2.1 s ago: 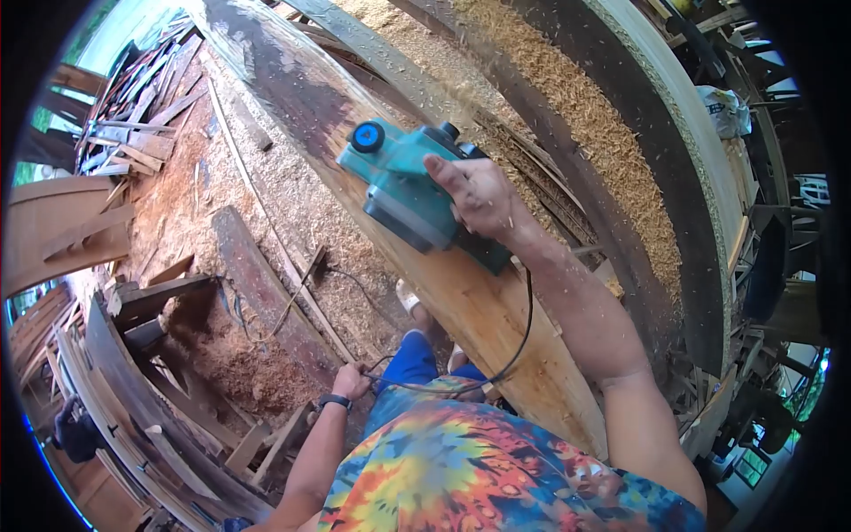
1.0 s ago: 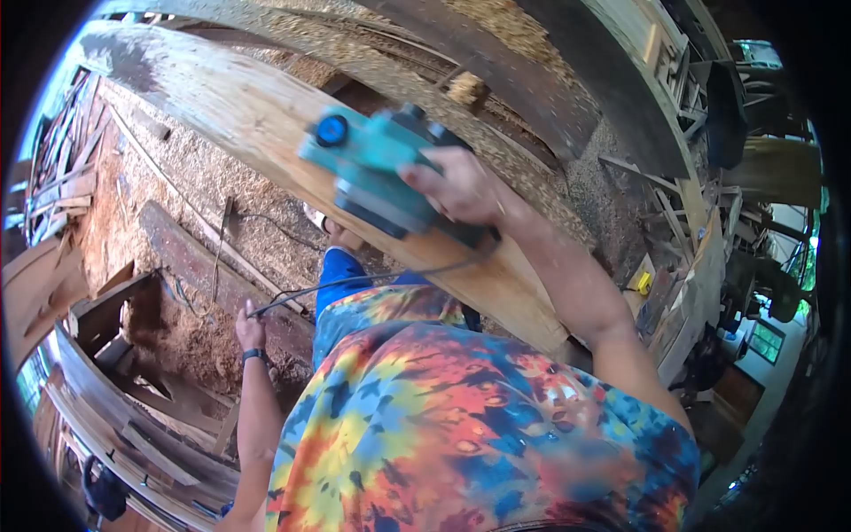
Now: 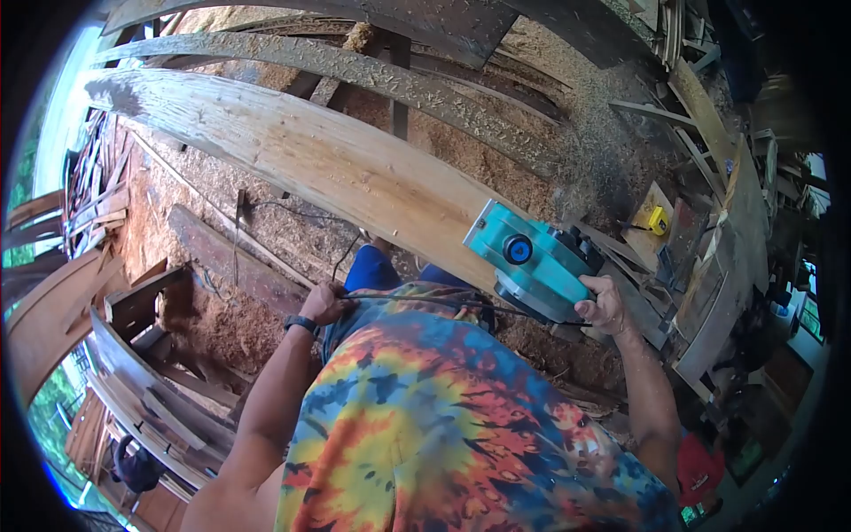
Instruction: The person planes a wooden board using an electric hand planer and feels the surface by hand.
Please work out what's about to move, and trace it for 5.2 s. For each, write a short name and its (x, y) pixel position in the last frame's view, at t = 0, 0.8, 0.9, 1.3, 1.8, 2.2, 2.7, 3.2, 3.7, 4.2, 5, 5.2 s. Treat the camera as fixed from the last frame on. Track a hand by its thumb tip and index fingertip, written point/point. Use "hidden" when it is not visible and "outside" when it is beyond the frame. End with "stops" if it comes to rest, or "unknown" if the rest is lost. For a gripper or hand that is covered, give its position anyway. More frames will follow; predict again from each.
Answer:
teal electric hand planer: (535, 263) (427, 192) (416, 185) (356, 154) (320, 136) (270, 123) (191, 98) (140, 91) (121, 90) (167, 120) (466, 265) (406, 239)
black power cord: (445, 299) (413, 298) (403, 293) (427, 282) (464, 284) (502, 285) (397, 200) (282, 154) (193, 118) (288, 219) (428, 305) (425, 294)
left hand: (356, 302)/(345, 297) (333, 310)/(329, 304) (343, 300)/(337, 295) (383, 290)/(379, 285) (467, 314)/(468, 311) (423, 303)/(429, 301) (312, 272)/(314, 272) (231, 235)/(235, 234) (200, 229)/(202, 219) (245, 310)/(242, 324) (336, 320)/(329, 321) (328, 325)/(322, 326)
right hand: (576, 308)/(585, 301) (446, 210)/(475, 222) (431, 202)/(464, 214) (364, 169)/(412, 180) (321, 150)/(370, 161) (258, 123)/(305, 135) (175, 95)/(215, 102) (126, 85)/(153, 85) (95, 84)/(109, 83) (148, 99)/(173, 107) (518, 307)/(521, 297) (447, 265)/(469, 270)

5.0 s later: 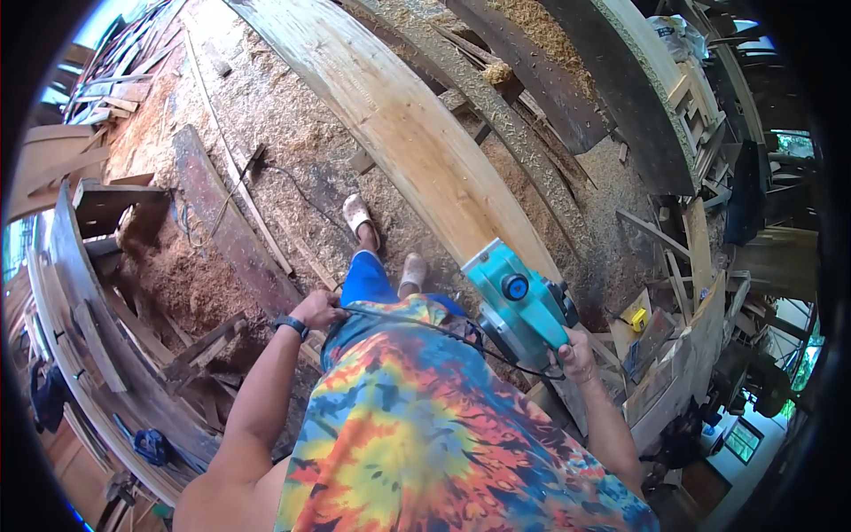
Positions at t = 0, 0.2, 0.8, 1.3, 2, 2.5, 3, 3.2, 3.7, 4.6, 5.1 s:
teal electric hand planer: (520, 306) (495, 266) (330, 72) outside (405, 142) (332, 74) outside outside (286, 31) outside outside
black power cord: (445, 331) (443, 320) (413, 263) (283, 139) (381, 271) (374, 244) (309, 127) (247, 108) (343, 225) (298, 136) (271, 72)
left hand: (349, 315)/(338, 313) (334, 317)/(324, 316) (300, 284)/(292, 285) (268, 254)/(258, 266) (296, 294)/(291, 304) (287, 260)/(280, 272) (242, 214)/(238, 228) (226, 199)/(225, 215) (245, 254)/(244, 267) (215, 155)/(212, 168) (193, 118)/(192, 131)
right hand: (566, 350)/(547, 345) (540, 300)/(531, 311) (334, 50)/(358, 83) outside (442, 159)/(451, 180) (348, 78)/(365, 95) outside outside (302, 15)/(312, 39) outside outside

